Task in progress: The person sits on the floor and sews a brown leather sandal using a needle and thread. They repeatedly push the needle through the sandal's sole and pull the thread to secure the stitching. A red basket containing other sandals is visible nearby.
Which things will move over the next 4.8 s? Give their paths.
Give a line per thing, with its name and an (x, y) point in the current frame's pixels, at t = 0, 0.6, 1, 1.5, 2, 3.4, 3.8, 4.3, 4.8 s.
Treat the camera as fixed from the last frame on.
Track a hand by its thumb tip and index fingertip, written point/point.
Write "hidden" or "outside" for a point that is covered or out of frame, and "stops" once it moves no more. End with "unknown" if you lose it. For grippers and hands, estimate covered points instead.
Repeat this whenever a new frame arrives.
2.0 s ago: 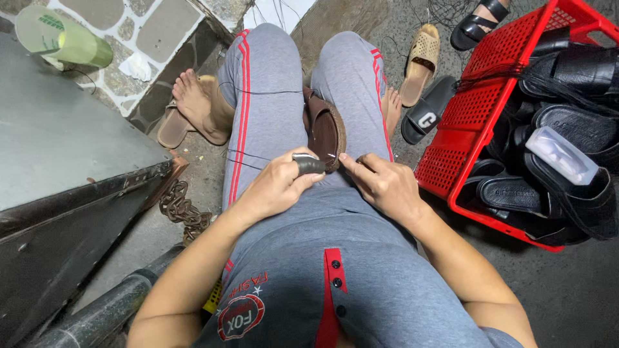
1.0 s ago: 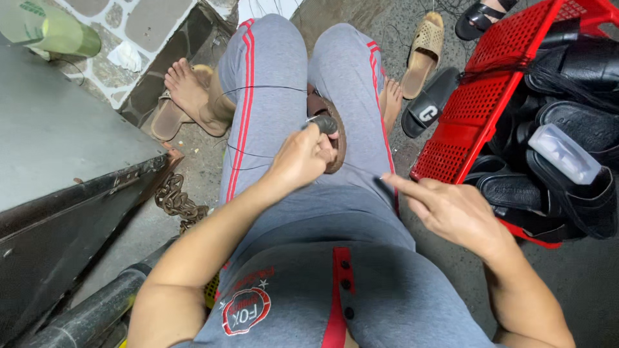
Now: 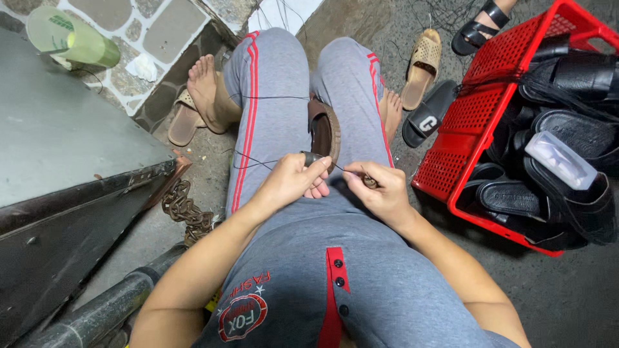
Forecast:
wooden-handled stitching awl: (368, 180) (351, 195) (354, 187) (370, 167) (386, 147) (349, 159) (353, 160) (357, 158) (357, 163)
black sewing thread: (263, 162) (257, 161) (262, 158) (264, 152) (259, 155) (278, 140) (263, 135) stops
left hand: (328, 159)/(327, 178) (333, 172)/(330, 181) (323, 170)/(324, 175) (316, 164)/(314, 171) (310, 165)/(309, 170) (180, 98)/(165, 100) (335, 174)/(341, 136) (345, 170)/(345, 138) (334, 170)/(318, 168)
right hand: (346, 174)/(343, 172) (338, 189)/(334, 187) (345, 185)/(344, 181) (383, 158)/(371, 153) (371, 163)/(376, 137) (356, 176)/(342, 154) (364, 175)/(345, 158) (372, 173)/(354, 160) (355, 174)/(346, 164)

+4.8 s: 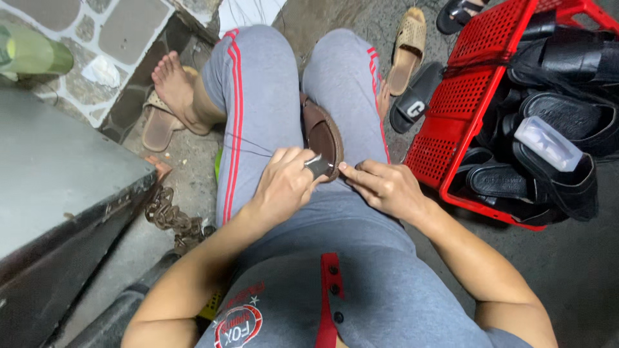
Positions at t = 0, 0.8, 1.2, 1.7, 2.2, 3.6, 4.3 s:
brown leather sandal: (322, 135) (323, 138) (331, 138) (325, 145) (325, 145) (328, 141) (330, 152)
wooden-handled stitching awl: (354, 169) (359, 181) (403, 196) (377, 194) (349, 197) (385, 170) (366, 181)
black sewing thread: (251, 148) (254, 164) (261, 166) (269, 165) (260, 162) (257, 172) (330, 137)
left hand: (330, 180)/(313, 177) (322, 186)/(327, 175) (338, 167)/(339, 164) (322, 191)/(319, 190) (314, 182)/(318, 185) (311, 182)/(313, 184) (344, 54)/(351, 63)
right hand: (352, 181)/(342, 171) (361, 194)/(345, 181) (422, 215)/(398, 193) (352, 200)/(354, 199) (354, 207)/(350, 200) (382, 184)/(383, 157) (344, 194)/(346, 191)

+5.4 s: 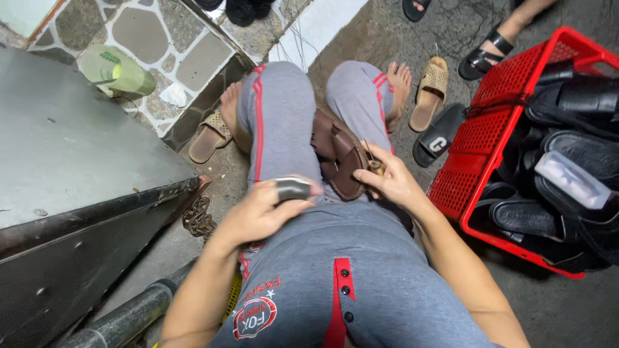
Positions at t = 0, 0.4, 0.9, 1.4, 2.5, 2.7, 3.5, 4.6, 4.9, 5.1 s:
brown leather sandal: (339, 153) (335, 153) (337, 148) (339, 144) (344, 132) (345, 131) (347, 130) (345, 137) stops
wooden-handled stitching awl: (374, 165) (370, 169) (401, 185) (362, 191) (372, 175) (373, 173) (379, 167) (378, 178) (413, 190) (407, 204)
left hand: (309, 201)/(317, 200) (257, 200)/(249, 193) (336, 201)/(340, 198) (345, 196)/(348, 175) (357, 183)/(362, 149) (357, 183)/(361, 151) (363, 179)/(363, 145) (343, 178)/(345, 175) (355, 165)/(349, 166) (335, 173)/(341, 174)
right hand: (355, 177)/(356, 146) (351, 177)/(357, 145) (379, 185)/(377, 170) (372, 207)/(358, 188) (376, 190)/(363, 170) (377, 190)/(364, 168) (378, 177)/(365, 165) (376, 189)/(360, 174) (428, 209)/(402, 186) (394, 215)/(387, 185)

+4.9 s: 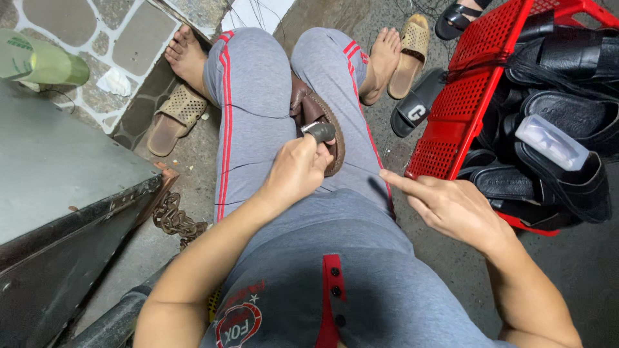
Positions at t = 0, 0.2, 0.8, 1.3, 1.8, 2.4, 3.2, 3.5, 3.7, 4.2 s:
wooden-handled stitching awl: (395, 178) (390, 192) (352, 188) (532, 124) (352, 165) (367, 159) (351, 169) (346, 163) (346, 161) (354, 155)
black sewing thread: (247, 163) (249, 161) (254, 158) (241, 164) (238, 175) (323, 126) (266, 146) (234, 144) (244, 145) (249, 145)
left hand: (330, 155)/(324, 156) (307, 169)/(315, 169) (325, 178)/(323, 182) (307, 165)/(307, 156) (317, 170)/(318, 169) (343, 27)/(348, 36) (164, 111)/(141, 123) (318, 177)/(319, 149) (331, 178)/(327, 139) (340, 169)/(336, 133)
right hand: (412, 198)/(384, 174) (376, 206)/(367, 173) (342, 199)/(342, 177) (565, 102)/(547, 89) (337, 168)/(338, 160) (338, 166)/(345, 168) (360, 179)/(342, 159) (359, 178)/(339, 158) (359, 179)/(338, 158) (362, 167)/(348, 157)

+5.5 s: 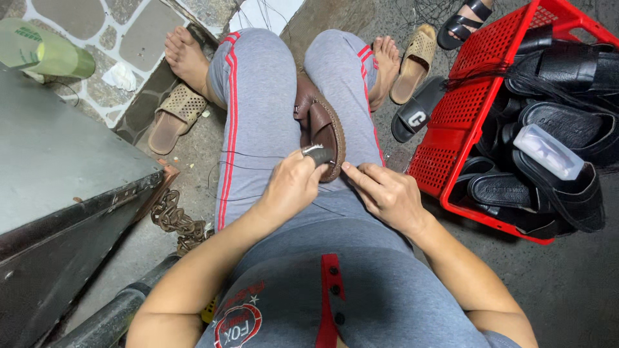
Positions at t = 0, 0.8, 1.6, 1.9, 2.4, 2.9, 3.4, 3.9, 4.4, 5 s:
brown leather sandal: (319, 126) (322, 125) (321, 127) (322, 129) (323, 128) (326, 138) (326, 138) (326, 138) (321, 124) (321, 121)
wooden-handled stitching awl: (356, 169) (387, 185) (344, 188) (569, 132) (374, 163) (375, 158) (421, 167) (355, 171) (349, 163) (351, 155)
black sewing thread: (251, 157) (261, 159) (257, 165) (245, 163) (334, 187) (332, 130) (281, 143) (274, 153) (249, 140) (252, 139)
left hand: (325, 166)/(320, 171) (314, 181)/(321, 179) (316, 173)/(317, 181) (315, 165)/(315, 163) (333, 163)/(331, 159) (360, 31)/(364, 42) (229, 110)/(238, 107) (240, 128)/(219, 106) (336, 179)/(331, 141) (341, 172)/(333, 136)
right hand: (356, 181)/(344, 168) (360, 195)/(358, 173) (351, 188)/(339, 182) (605, 114)/(594, 101) (352, 169)/(356, 170) (348, 167)/(355, 170) (411, 173)/(399, 154) (361, 184)/(347, 164) (362, 178)/(343, 160) (357, 167)/(342, 156)

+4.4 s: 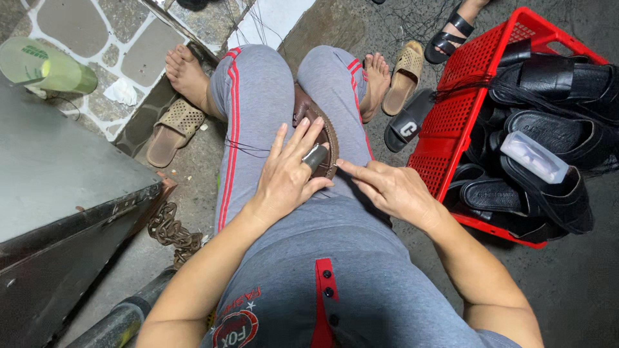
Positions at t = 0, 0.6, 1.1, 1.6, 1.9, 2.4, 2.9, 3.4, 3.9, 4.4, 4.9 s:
wooden-handled stitching awl: (344, 168) (346, 160) (348, 176) (352, 182) (351, 181) (389, 211) (372, 197) (344, 199) (492, 189) (424, 188) (366, 186)
black sewing thread: (248, 148) (250, 147) (265, 158) (257, 158) (255, 157) (266, 163) (258, 165) (253, 168) (255, 170) (256, 180) (251, 180)
left hand: (332, 184)/(326, 147) (336, 177)/(328, 143) (303, 193)/(298, 199) (320, 176)/(318, 180) (322, 184)/(326, 168) (312, 195)/(316, 196) (316, 197)/(319, 191) (321, 189)/(321, 198) (314, 189)/(312, 197) (316, 192)/(319, 194) (314, 190)/(311, 191)
right hand: (357, 182)/(338, 165) (352, 172)/(337, 162) (347, 189)/(339, 179) (351, 192)/(339, 183) (362, 196)/(342, 179) (373, 224)/(364, 195) (347, 198)/(349, 191) (351, 206)/(342, 195) (504, 146)/(496, 135) (405, 171)/(393, 166) (348, 193)/(348, 174)

